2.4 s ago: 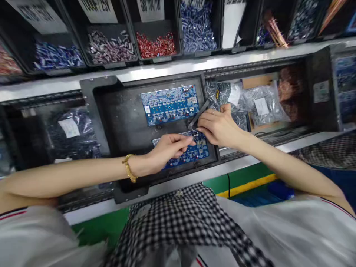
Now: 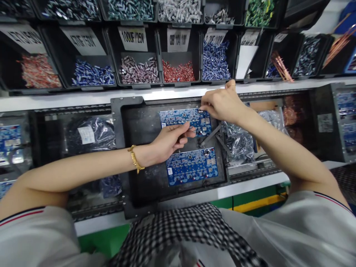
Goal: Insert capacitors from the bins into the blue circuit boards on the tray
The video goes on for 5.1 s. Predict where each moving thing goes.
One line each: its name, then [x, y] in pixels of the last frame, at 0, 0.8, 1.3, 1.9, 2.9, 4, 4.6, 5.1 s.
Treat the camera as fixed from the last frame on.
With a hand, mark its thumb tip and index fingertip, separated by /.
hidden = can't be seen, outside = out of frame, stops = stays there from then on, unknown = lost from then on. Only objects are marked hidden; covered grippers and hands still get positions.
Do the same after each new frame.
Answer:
black tray with two blue circuit boards: [171, 154] [171, 154] [171, 154] [171, 154] [171, 154] [169, 161] hidden hidden
black tray with two blue circuit boards: [11, 152] [11, 152] [11, 152] hidden outside outside outside outside
few dark capacitors: [188, 130] [197, 136] [194, 136] [201, 166] hidden hidden hidden hidden
left hand: [190, 123]/[194, 132] [195, 132]/[200, 134] [194, 131]/[196, 137] [201, 164]/[205, 170] [65, 205]/[46, 223] unknown
right hand: [202, 105]/[203, 108] [209, 111]/[206, 112] [202, 125]/[201, 124] [215, 155]/[216, 155] [173, 176]/[173, 179] [122, 198]/[128, 186] [80, 190]/[68, 198] [69, 192]/[70, 196]

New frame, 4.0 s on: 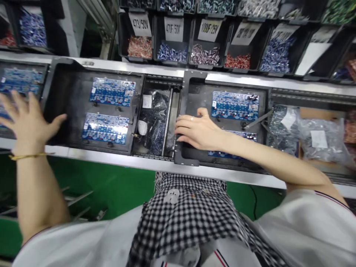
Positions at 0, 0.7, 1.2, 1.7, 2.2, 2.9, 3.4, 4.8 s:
black tray with two blue circuit boards: [222, 122] hidden hidden hidden hidden [310, 133] stops
black tray with two blue circuit boards: [95, 110] [84, 112] [91, 113] [74, 111] [52, 107] [142, 116] [201, 121] [205, 124]
black tray with two blue circuit boards: [17, 95] outside outside outside outside [82, 99] stops
right hand: [179, 139]/[180, 136] [137, 135]/[133, 135] [131, 134]/[130, 138] [116, 130]/[121, 134] [95, 115]/[105, 116] [186, 130]/[180, 128] [239, 127]/[233, 128] [239, 124]/[232, 128]

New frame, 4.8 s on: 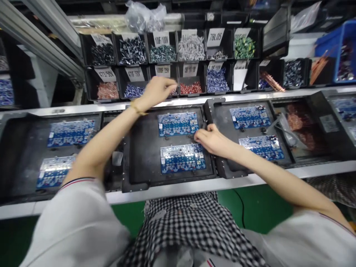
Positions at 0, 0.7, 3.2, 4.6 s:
black tray with two blue circuit boards: [170, 146] [185, 144] [186, 140] [186, 140]
right hand: [200, 139]/[197, 142] [219, 133]/[217, 136] [218, 121]/[214, 115] [179, 114]/[179, 118]

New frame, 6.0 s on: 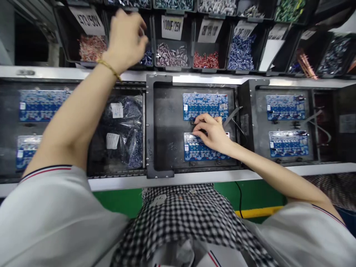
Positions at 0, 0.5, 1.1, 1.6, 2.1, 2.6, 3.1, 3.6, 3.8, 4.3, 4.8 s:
handful of blue capacitors: hidden hidden [149, 55] [198, 133] [185, 130] [188, 131] [188, 131] [197, 131] [196, 131] [196, 130] [202, 135]
right hand: [194, 131]/[193, 134] [192, 133]/[192, 135] [234, 121]/[228, 104] [207, 123]/[205, 125] [198, 110]/[198, 114] [195, 112]/[196, 114] [195, 115]/[196, 117] [208, 111]/[209, 114] [208, 112]/[209, 114] [207, 112]/[207, 114] [219, 115]/[218, 117]

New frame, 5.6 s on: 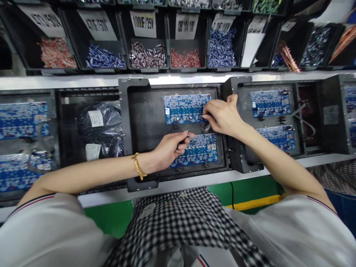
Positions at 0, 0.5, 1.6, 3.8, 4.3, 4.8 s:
handful of blue capacitors: [185, 139] [192, 138] hidden hidden hidden hidden
left hand: [189, 132]/[194, 136] [200, 121]/[203, 134] [191, 177]/[197, 183] unknown
right hand: [205, 115]/[204, 116] [206, 117]/[208, 119] [185, 161]/[191, 159] [215, 155]/[214, 156] [216, 156]/[216, 159] [222, 155]/[219, 158]

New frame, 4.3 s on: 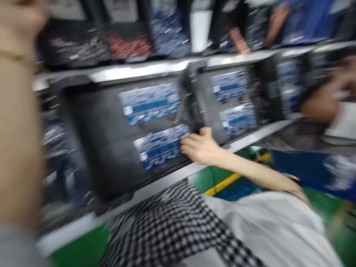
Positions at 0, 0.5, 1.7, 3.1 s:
right hand: [182, 149]/[184, 152] [185, 148]/[185, 151] [178, 127]/[175, 131] [174, 131]/[175, 130]

